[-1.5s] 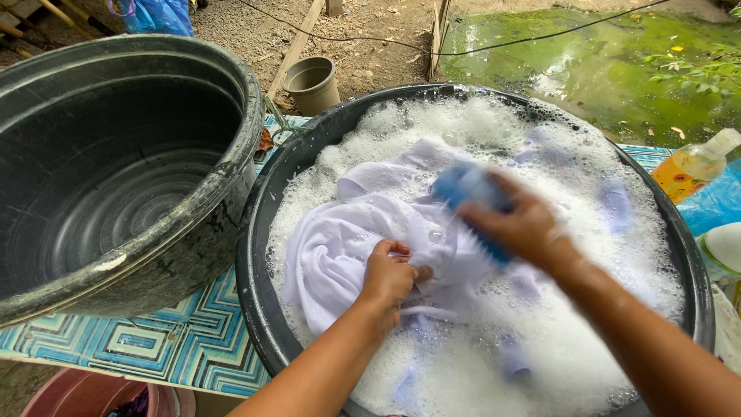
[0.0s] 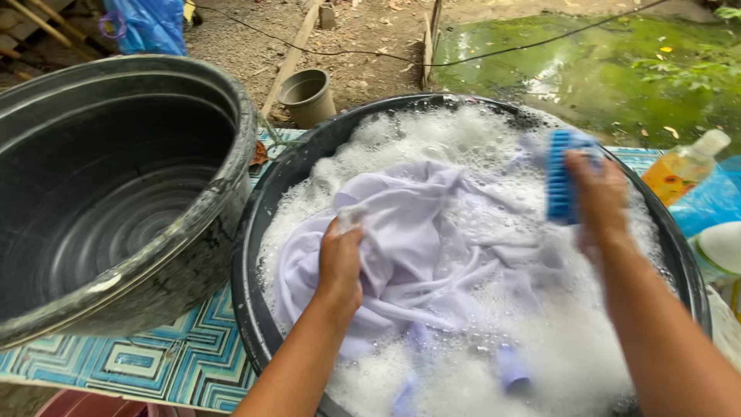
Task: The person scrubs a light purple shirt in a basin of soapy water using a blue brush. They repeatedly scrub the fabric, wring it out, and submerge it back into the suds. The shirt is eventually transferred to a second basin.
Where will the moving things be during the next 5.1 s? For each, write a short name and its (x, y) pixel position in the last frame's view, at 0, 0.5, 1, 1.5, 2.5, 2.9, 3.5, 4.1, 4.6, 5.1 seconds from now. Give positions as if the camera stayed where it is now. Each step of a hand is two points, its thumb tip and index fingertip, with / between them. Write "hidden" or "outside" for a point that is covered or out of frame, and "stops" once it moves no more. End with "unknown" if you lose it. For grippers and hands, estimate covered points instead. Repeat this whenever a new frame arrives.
light purple shirt: (394, 249) (392, 264) (385, 263) (404, 270) (462, 216) (410, 251) (398, 250) (420, 250) (431, 227) (443, 245)
blue scrub brush: (570, 176) (435, 205) (472, 226) (494, 269) (606, 142) (505, 175) (390, 182) (517, 175) (619, 92) (340, 288)
left hand: (359, 227)/(363, 213) (290, 256)/(315, 254) (299, 219)/(290, 213) (429, 245)/(417, 240) (387, 187)/(365, 175) (320, 314)/(303, 295) (307, 307)/(301, 290) (347, 245)/(341, 256) (319, 193)/(330, 198) (321, 304)/(309, 305)
right hand: (571, 150)/(574, 153) (427, 216)/(439, 180) (452, 226)/(484, 187) (491, 266)/(481, 248) (581, 159)/(595, 114) (487, 186)/(507, 167) (408, 203)/(378, 189) (504, 158)/(524, 161) (579, 119)/(591, 118) (367, 289)/(361, 249)

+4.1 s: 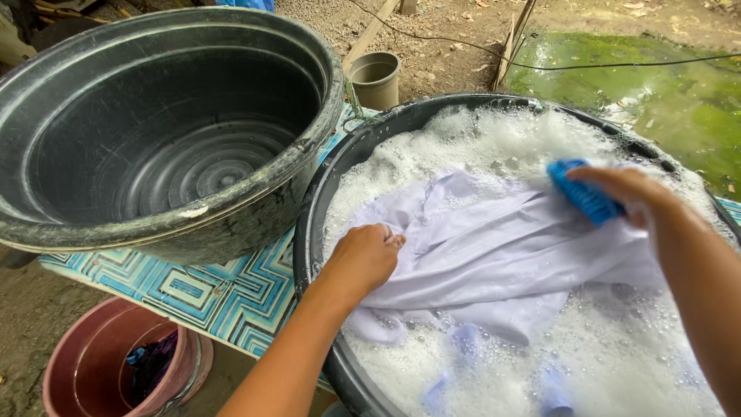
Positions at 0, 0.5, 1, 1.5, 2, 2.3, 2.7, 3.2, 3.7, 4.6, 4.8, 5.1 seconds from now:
light purple shirt: (480, 255) (494, 232) (510, 254) (496, 257) (474, 258) (481, 270) (478, 242) (504, 246) (479, 245) (506, 244) (481, 259) (493, 260)
blue scrub brush: (585, 192) (740, 121) (386, 277) (392, 254) (617, 209) (584, 203) outside (435, 250) (418, 256) (735, 199) (706, 310) (400, 285)
left hand: (405, 236)/(394, 246) (390, 178)/(399, 185) (373, 290)/(359, 289) (362, 284)/(351, 286) (392, 239)/(402, 242) (509, 236)/(520, 259) (409, 158)/(432, 155) (370, 262)/(363, 257) (349, 250)/(344, 242) (438, 172)/(446, 176) (381, 268)/(376, 250) (363, 286)/(366, 260)
right hand: (576, 172)/(594, 179) (684, 144)/(693, 145) (415, 284)/(414, 241) (426, 270)/(428, 229) (625, 188)/(608, 200) (588, 184)/(582, 198) (688, 197)/(705, 202) (444, 270)/(436, 230) (453, 264)/(466, 225) (722, 196)/(725, 205) (665, 284)/(686, 287) (440, 281)/(463, 221)

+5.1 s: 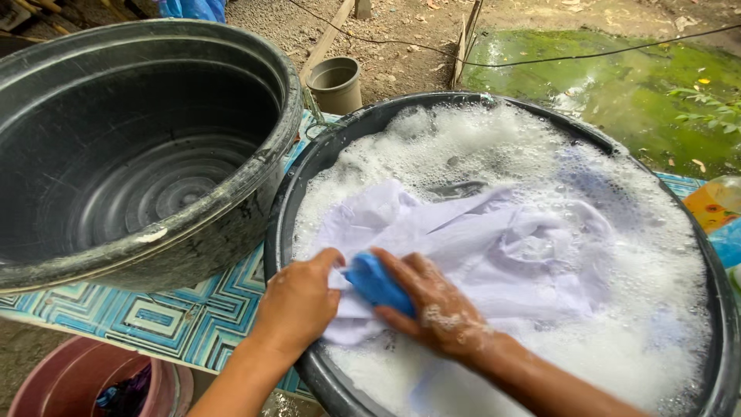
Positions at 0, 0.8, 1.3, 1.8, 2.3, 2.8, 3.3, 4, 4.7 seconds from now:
light purple shirt: (463, 249) (430, 253) (433, 250) (439, 255) (473, 241) (441, 250) (450, 260) (445, 247) (489, 226)
blue scrub brush: (377, 284) (544, 211) (541, 198) (543, 210) (629, 155) (536, 182) (499, 178) (561, 187) (639, 121)
left hand: (340, 289)/(341, 262) (328, 273)/(331, 258) (328, 274)/(329, 259) (328, 283)/(331, 266) (368, 187)/(380, 187) (338, 260)/(352, 260) (338, 261)/(354, 257) (402, 225)/(386, 209) (420, 115)/(421, 116)
right hand: (416, 276)/(433, 215) (527, 211)/(548, 170) (526, 208)/(545, 169) (532, 216)/(549, 183) (610, 153)/(649, 155) (512, 183)/(525, 155) (481, 183)/(496, 153) (571, 164)/(565, 170) (665, 99)/(684, 120)

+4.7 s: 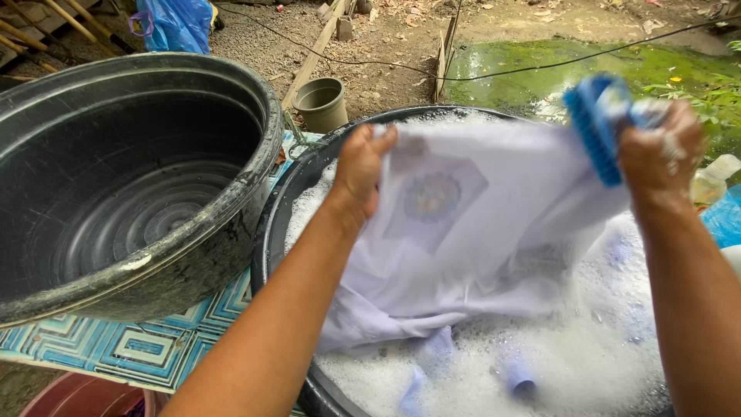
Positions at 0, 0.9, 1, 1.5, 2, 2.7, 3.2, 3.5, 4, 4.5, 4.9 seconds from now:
light purple shirt: (469, 232) (436, 280) (439, 280) (433, 283) (441, 285) (432, 275) (417, 253) (423, 260) (406, 251) (414, 252) (413, 241)
blue scrub brush: (602, 125) (474, 224) (506, 212) (460, 201) (468, 209) (531, 337) (495, 261) (581, 276) (420, 259) (503, 245) (437, 271)
left hand: (394, 130)/(396, 130) (315, 299)/(305, 283) (316, 296)/(304, 281) (314, 297)/(302, 282) (317, 303)/(308, 291) (458, 222)/(436, 211) (389, 252)/(364, 228) (372, 303)/(365, 291) (343, 295)/(356, 282) (351, 292)/(359, 283) (339, 292)/(357, 288)
right hand: (622, 103)/(642, 122) (466, 245)/(466, 214) (492, 216)/(507, 188) (448, 215)/(454, 179) (454, 214)/(464, 180) (505, 341)/(515, 320) (464, 258)/(478, 245) (551, 261)/(574, 255) (417, 279)/(420, 227) (483, 246)/(502, 201) (438, 284)/(435, 240)

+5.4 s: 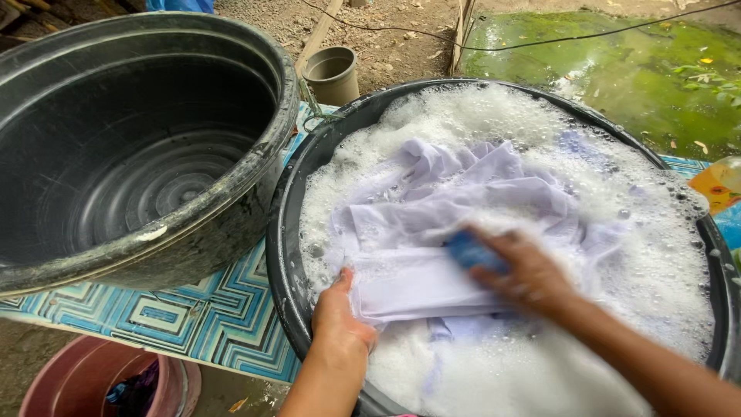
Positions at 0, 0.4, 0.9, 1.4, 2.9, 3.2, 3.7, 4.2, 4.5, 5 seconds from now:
light purple shirt: (446, 232) (449, 232) (472, 218) (456, 224) (427, 235) (428, 245) (465, 226) (448, 225) (451, 228) (407, 241)
blue scrub brush: (476, 254) (600, 284) (698, 210) (560, 206) (457, 195) (484, 156) (627, 163) (591, 214) (569, 216) (443, 221)
left hand: (344, 270)/(362, 264) (353, 251)/(361, 237) (387, 215)/(390, 221) (417, 212)/(420, 212) (340, 241)/(373, 243) (326, 241)/(356, 247) (380, 204)/(358, 188) (451, 191)/(443, 185) (405, 181)/(405, 177) (335, 233)/(361, 232)
right hand: (475, 275)/(473, 231) (585, 261)/(588, 242) (663, 208)/(674, 149) (546, 200)/(575, 179) (467, 220)/(461, 199) (474, 201)/(469, 172) (622, 159)/(642, 133) (608, 197)/(625, 206) (582, 203)/(614, 179) (455, 224)/(463, 200)

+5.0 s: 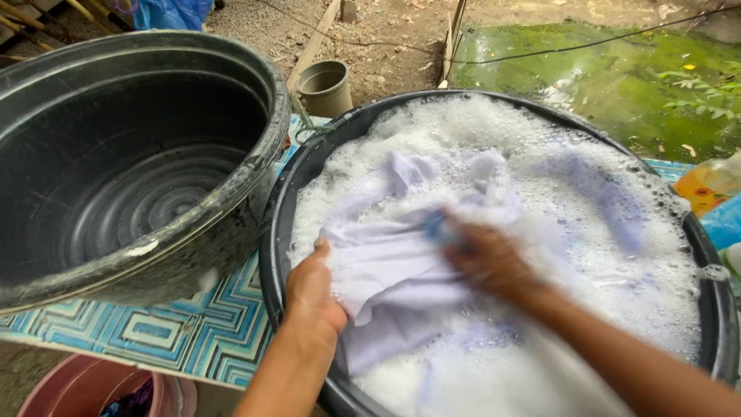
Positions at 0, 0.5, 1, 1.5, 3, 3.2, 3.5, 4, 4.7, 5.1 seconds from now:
light purple shirt: (405, 249) (419, 252) (424, 257) (471, 182) (476, 229) (443, 229) (470, 225) (457, 226) (469, 226) (494, 215)
blue scrub brush: (440, 228) (418, 243) (551, 261) (670, 98) (392, 191) (469, 188) (430, 172) (455, 161) (647, 275) (647, 275)
left hand: (335, 242)/(361, 241) (321, 220)/(332, 217) (372, 264)/(360, 232) (312, 186)/(333, 161) (334, 256)/(327, 244) (328, 260)/(324, 250) (329, 255)/(323, 244) (330, 256)/(325, 242) (461, 235)/(440, 199) (460, 293)/(441, 269)
right hand: (452, 231)/(459, 208) (441, 248)/(442, 210) (554, 234)/(552, 237) (629, 123)/(642, 110) (418, 226)/(404, 197) (461, 225)/(451, 195) (442, 201)/(424, 183) (449, 192)/(444, 172) (513, 203)/(521, 168) (455, 271)/(459, 242)

